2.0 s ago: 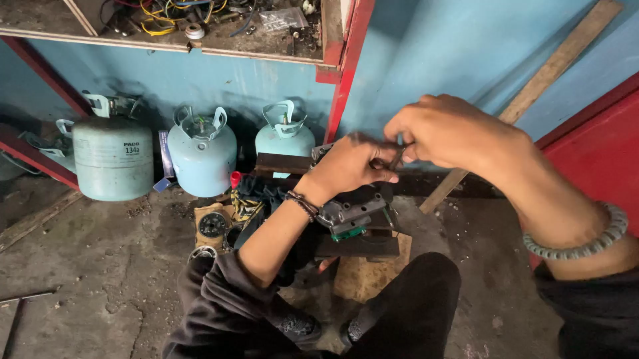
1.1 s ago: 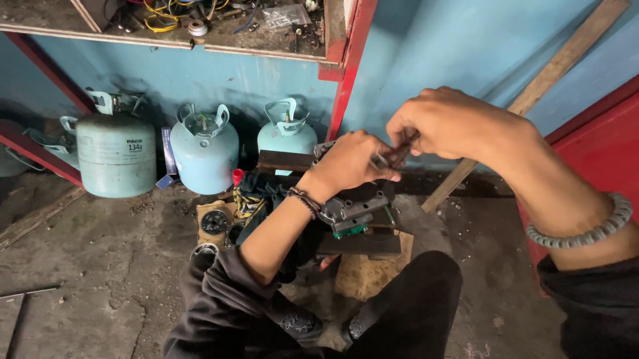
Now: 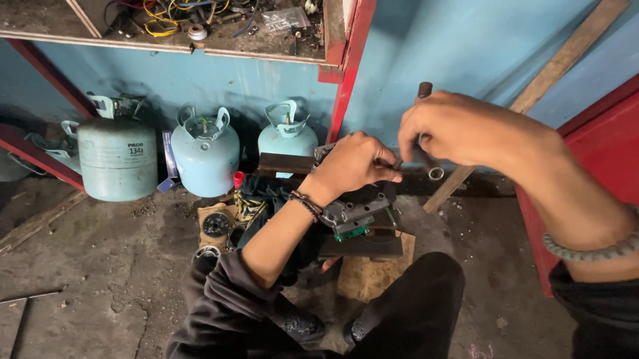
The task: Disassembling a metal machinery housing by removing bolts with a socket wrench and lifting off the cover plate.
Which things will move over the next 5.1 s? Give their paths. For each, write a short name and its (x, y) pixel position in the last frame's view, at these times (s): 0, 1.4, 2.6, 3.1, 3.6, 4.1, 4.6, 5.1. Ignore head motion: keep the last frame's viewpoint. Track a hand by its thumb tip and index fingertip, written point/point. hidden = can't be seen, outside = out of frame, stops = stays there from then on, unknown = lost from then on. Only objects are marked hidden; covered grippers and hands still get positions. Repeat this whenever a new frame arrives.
Y-shaped socket wrench: (420, 142) (409, 143) (411, 165) (416, 141) (412, 142) (411, 145) (398, 150) (396, 139)
right hand: (437, 142)/(411, 159) (418, 161)/(408, 142) (392, 152)/(423, 88) (412, 154)/(417, 119) (433, 145)/(397, 165) (402, 165)/(414, 161) (412, 147)/(409, 151) (414, 134)/(399, 145)

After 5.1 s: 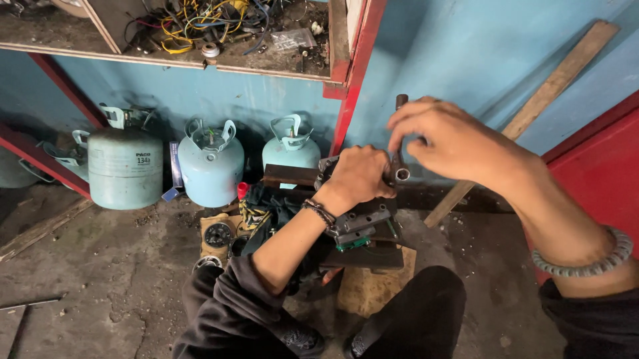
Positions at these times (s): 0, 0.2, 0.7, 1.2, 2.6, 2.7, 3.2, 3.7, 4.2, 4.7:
Y-shaped socket wrench: (397, 152) (397, 144) (410, 157) (420, 148) (416, 152) (416, 154) (420, 157) (420, 148) (431, 147) (474, 120)
left hand: (392, 198)/(381, 180) (391, 194)/(376, 172) (390, 199)/(385, 181) (389, 191)/(386, 178) (389, 195)/(384, 179) (388, 195)/(384, 180) (389, 195)/(386, 181) (389, 192)/(387, 179) (393, 190)/(385, 181) (376, 161)/(375, 150)
right hand: (414, 146)/(400, 157) (382, 151)/(420, 142) (424, 170)/(414, 173) (416, 120)/(442, 128) (413, 170)/(417, 160) (421, 166)/(414, 154) (426, 160)/(417, 176) (406, 147)/(455, 108) (420, 152)/(424, 136) (459, 125)/(454, 107)

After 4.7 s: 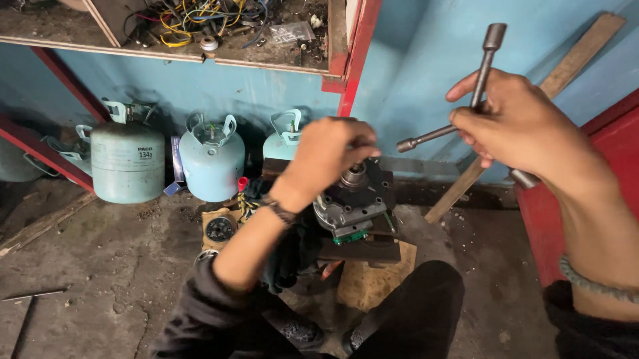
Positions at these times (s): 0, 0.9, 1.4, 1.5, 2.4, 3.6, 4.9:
Y-shaped socket wrench: (473, 112) (440, 139) (349, 126) (342, 126) (332, 127) (325, 133) (332, 136)
small metal bolt: hidden (289, 221) (285, 218) (284, 217) hidden (274, 228) (274, 228)
left hand: (375, 154)/(374, 143) (284, 232)/(284, 222) (285, 228)/(288, 216) (281, 227)/(284, 215) (317, 183)/(319, 165) (364, 215)/(327, 154) (364, 215)/(322, 160)
right hand: (458, 117)/(453, 99) (426, 145)/(420, 135) (340, 138)/(346, 140) (338, 137)/(344, 139) (333, 138)/(339, 143) (324, 150)/(334, 142) (323, 156)/(342, 150)

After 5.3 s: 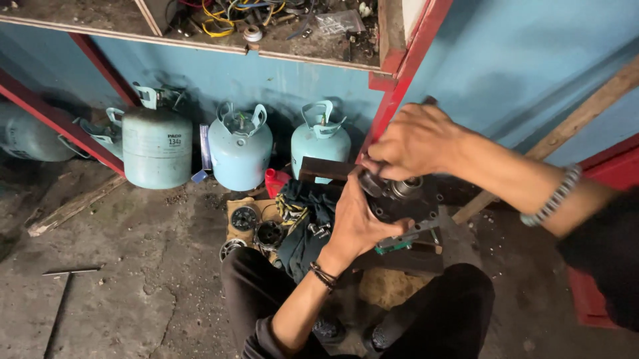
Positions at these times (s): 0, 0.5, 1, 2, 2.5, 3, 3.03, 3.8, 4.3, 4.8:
Y-shaped socket wrench: (379, 165) (398, 172) (386, 149) (381, 151) (383, 142) (387, 147) (387, 146) (389, 155) (384, 138) (393, 151)
left hand: (415, 225)/(373, 166) (371, 178)/(379, 171) (376, 171)/(381, 169) (378, 175)/(376, 172) (380, 175)/(375, 163) (373, 171)/(377, 162) stops
right hand: (381, 168)/(390, 154) (365, 160)/(380, 153) (362, 149)/(412, 160) (376, 146)/(390, 156) (375, 147)/(390, 141) (385, 141)/(388, 146) (389, 145)/(388, 152) (387, 142)/(398, 151) (368, 153)/(401, 155) (405, 140)/(392, 158)

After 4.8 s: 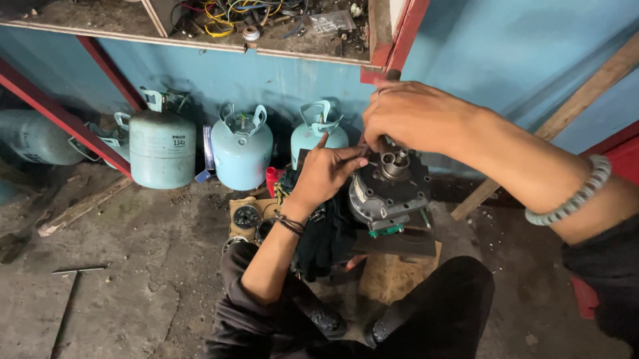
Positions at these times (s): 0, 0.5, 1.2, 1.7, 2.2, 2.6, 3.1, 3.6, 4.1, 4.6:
Y-shaped socket wrench: (383, 142) (372, 120) (374, 125) (373, 137) (375, 123) (365, 137) (374, 124) (369, 138) (374, 125) (374, 137)
right hand: (395, 131)/(382, 148) (375, 136)/(375, 125) (357, 111)/(387, 97) (372, 127)/(359, 129) (356, 143)/(391, 142) (376, 121)/(363, 133) (354, 139)/(387, 130) (379, 117)/(372, 133) (374, 149)/(379, 137) (374, 130)/(367, 142)

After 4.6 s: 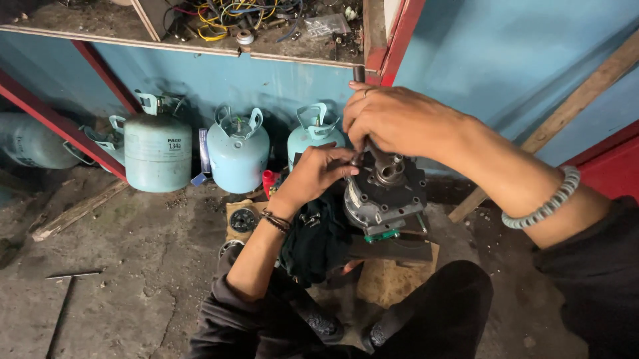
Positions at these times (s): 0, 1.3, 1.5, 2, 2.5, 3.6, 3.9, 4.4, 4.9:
Y-shaped socket wrench: (367, 140) (363, 129) (364, 135) (357, 134) (357, 132) (359, 130) (357, 141) (365, 130) (362, 147)
right hand: (368, 133)/(361, 145) (384, 135)/(369, 149) (389, 133)/(341, 128) (364, 151)/(352, 137) (362, 118)/(336, 129) (349, 147)/(375, 145) (377, 134)/(353, 138) (347, 148)/(386, 145) (362, 135)/(350, 134)

